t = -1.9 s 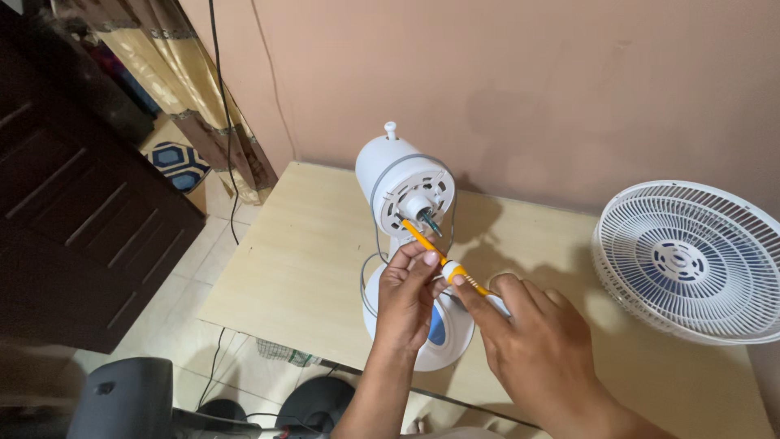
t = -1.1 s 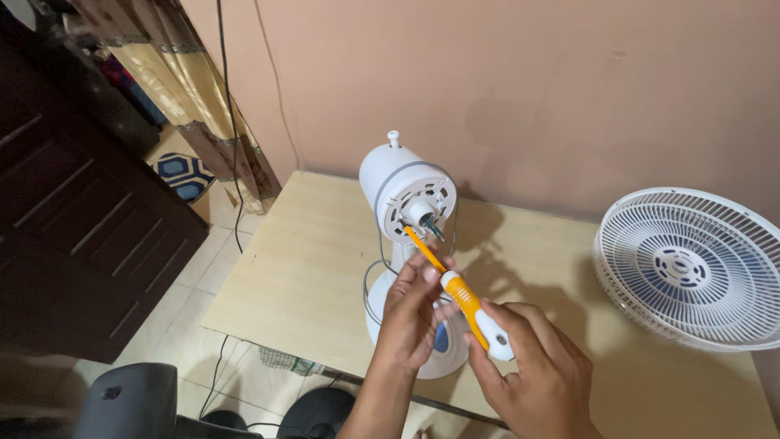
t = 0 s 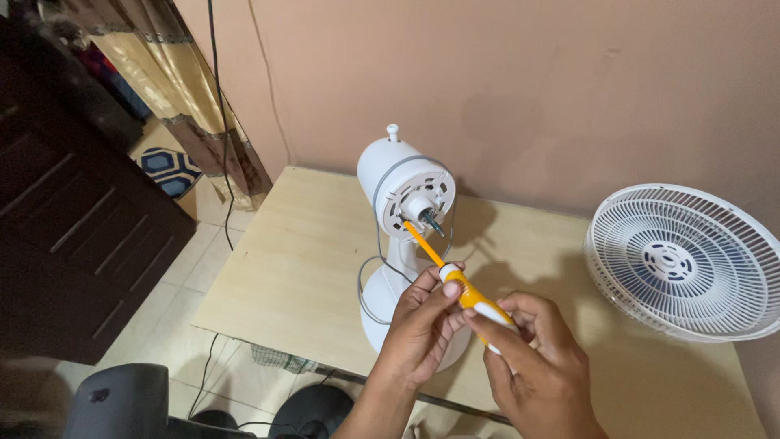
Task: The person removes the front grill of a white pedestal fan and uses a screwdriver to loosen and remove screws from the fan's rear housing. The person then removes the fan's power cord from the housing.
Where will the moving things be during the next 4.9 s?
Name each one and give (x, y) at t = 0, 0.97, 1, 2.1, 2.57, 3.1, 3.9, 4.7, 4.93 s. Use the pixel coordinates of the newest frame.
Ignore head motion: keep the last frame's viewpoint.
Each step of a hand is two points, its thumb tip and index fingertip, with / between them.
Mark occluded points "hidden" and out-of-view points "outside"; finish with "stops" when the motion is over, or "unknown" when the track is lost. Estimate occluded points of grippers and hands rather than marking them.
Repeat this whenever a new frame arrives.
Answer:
left hand: (451, 285)/(460, 270) (465, 287)/(467, 263) (464, 288)/(466, 262) (416, 246)/(387, 230) (406, 239)/(391, 215) (403, 236)/(392, 212) (404, 242)/(391, 218) (421, 279)/(424, 262) (439, 279)/(451, 267)
right hand: (487, 342)/(472, 311) (485, 335)/(495, 294) (483, 335)/(502, 291) (487, 322)/(477, 300) (487, 324)/(479, 298) (486, 326)/(478, 297) (487, 325)/(480, 298) (481, 323)/(473, 296) (484, 315)/(465, 296)

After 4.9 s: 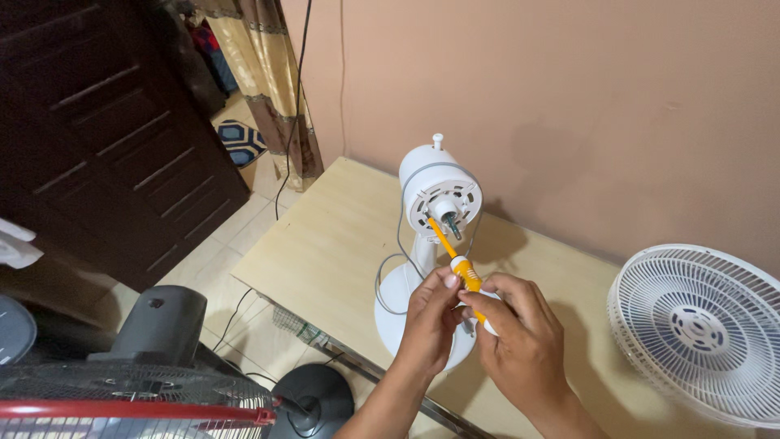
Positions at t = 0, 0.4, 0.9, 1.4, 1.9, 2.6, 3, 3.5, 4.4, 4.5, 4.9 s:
orange and white screwdriver: (464, 271) (464, 275) (468, 276) (479, 276) (481, 276) (475, 276) (473, 278) (469, 282) stops
left hand: (450, 278)/(465, 271) (453, 272)/(471, 264) (449, 273)/(471, 257) (470, 277)/(480, 257) (472, 274)/(478, 263) (459, 271)/(469, 256) (459, 275)/(467, 257) (453, 273)/(471, 259) (455, 276)/(461, 259) (454, 276)/(463, 258) (459, 270)/(468, 256)
right hand: (483, 315)/(467, 292) (475, 324)/(489, 283) (488, 334)/(489, 306) (492, 326)/(521, 290) (508, 336)/(505, 300) (492, 321)/(502, 290) (476, 326)/(503, 280) (482, 326)/(487, 299) (483, 332)/(482, 297) (480, 332)/(485, 289) (474, 319)/(490, 281)

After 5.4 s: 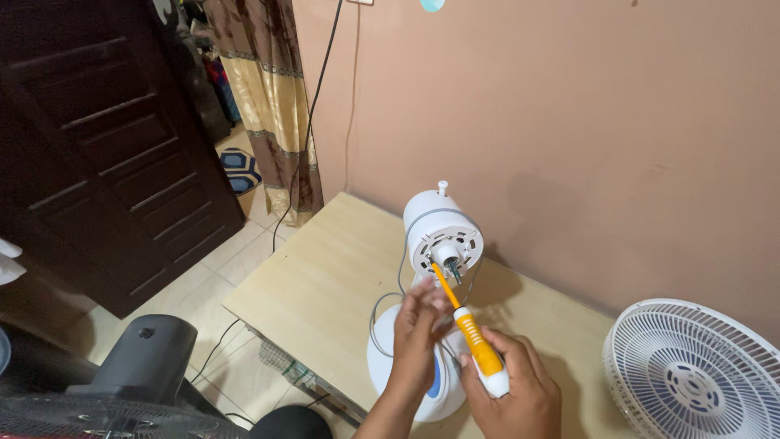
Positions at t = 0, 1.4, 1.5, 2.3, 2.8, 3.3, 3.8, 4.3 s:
orange and white screwdriver: (467, 323) (487, 346) (498, 359) outside outside outside (594, 436) (531, 349)
small metal screw: (430, 259) (431, 277) (437, 285) hidden hidden (544, 393) hidden hidden
left hand: (436, 306)/(435, 280) (425, 280)/(427, 279) (431, 285)/(432, 286) (529, 389)/(530, 383) (534, 391)/(538, 388) (525, 391)/(530, 378) (514, 367)/(507, 352) (508, 331)/(490, 289)
right hand: (468, 358)/(487, 331) (509, 395)/(500, 364) (520, 405)/(514, 379) outside outside outside outside (542, 397)/(556, 365)

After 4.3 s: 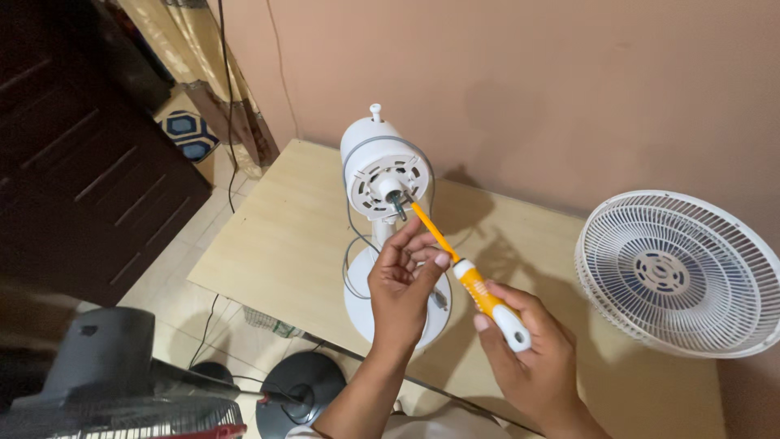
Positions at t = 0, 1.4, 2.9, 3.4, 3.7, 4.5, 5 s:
orange and white screwdriver: (467, 273) (430, 244) (402, 236) (413, 236) stops
left hand: (443, 259)/(422, 218) (408, 226)/(401, 199) (404, 236)/(440, 220) (403, 232)/(437, 225) (410, 236)/(429, 226) (422, 241)/(441, 227) (412, 237)/(442, 225)
right hand: (481, 318)/(492, 285) (460, 271)/(447, 261) (399, 300)/(397, 241) (441, 302)/(406, 270) (427, 305)/(403, 264) (415, 308)/(427, 250) (439, 300)/(428, 259)

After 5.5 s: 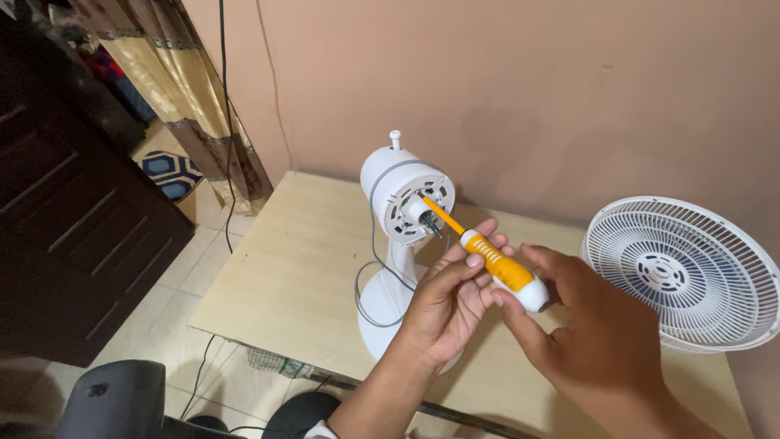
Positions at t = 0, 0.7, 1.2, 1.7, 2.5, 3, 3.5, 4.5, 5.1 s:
orange and white screwdriver: (478, 246) (482, 248) (486, 245) (499, 240) (508, 235) (512, 237) (536, 242) (474, 214) (506, 238)
gray power cord with plug: (373, 249) (373, 249) (373, 249) (391, 258) (505, 163) (479, 143) (630, 151) outside (749, 310)
left hand: (477, 259)/(491, 225) (477, 254)/(491, 231) (458, 318)/(453, 310) (423, 295)/(401, 288) (384, 173)/(373, 148) (409, 31)/(407, 37) (553, 66)/(586, 19) (648, 228)/(691, 200) (486, 284)/(470, 259)
right hand: (505, 302)/(531, 253) (509, 299)/(533, 257) (514, 297)/(513, 255) (525, 290)/(520, 252) (534, 279)/(527, 247) (536, 284)/(531, 248) (545, 283)/(567, 215) (521, 285)/(524, 262) (528, 282)/(554, 199)

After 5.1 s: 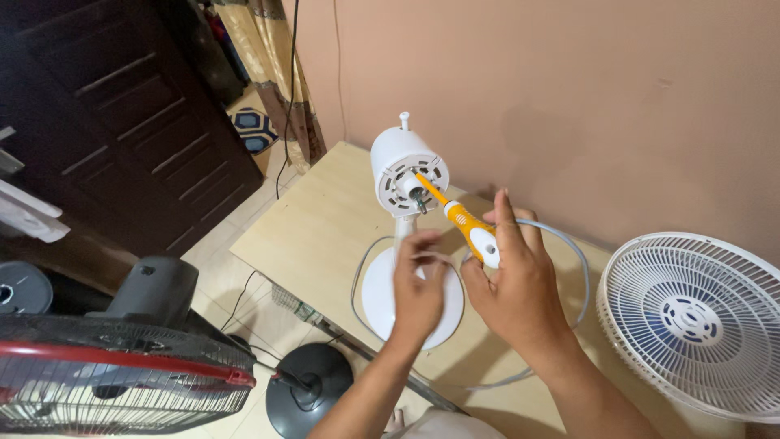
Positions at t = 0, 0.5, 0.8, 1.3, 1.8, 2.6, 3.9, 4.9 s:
gray power cord with plug: (586, 293) (501, 376) (402, 266) (364, 220) (355, 230) (346, 233) (320, 241) (320, 241)
left hand: (447, 260)/(437, 234) (450, 266)/(460, 253) (280, 228)/(295, 231) (257, 39)/(261, 38) (311, 184)/(316, 196) (337, 258)/(330, 270) (449, 228)/(471, 213) (446, 231)/(466, 211)
right hand: (473, 260)/(505, 187) (479, 263)/(500, 207) (469, 260)/(481, 211) (471, 264)/(483, 220) (467, 265)/(479, 224) (464, 273)/(480, 231) (463, 293)/(498, 247) (468, 285)/(491, 257)

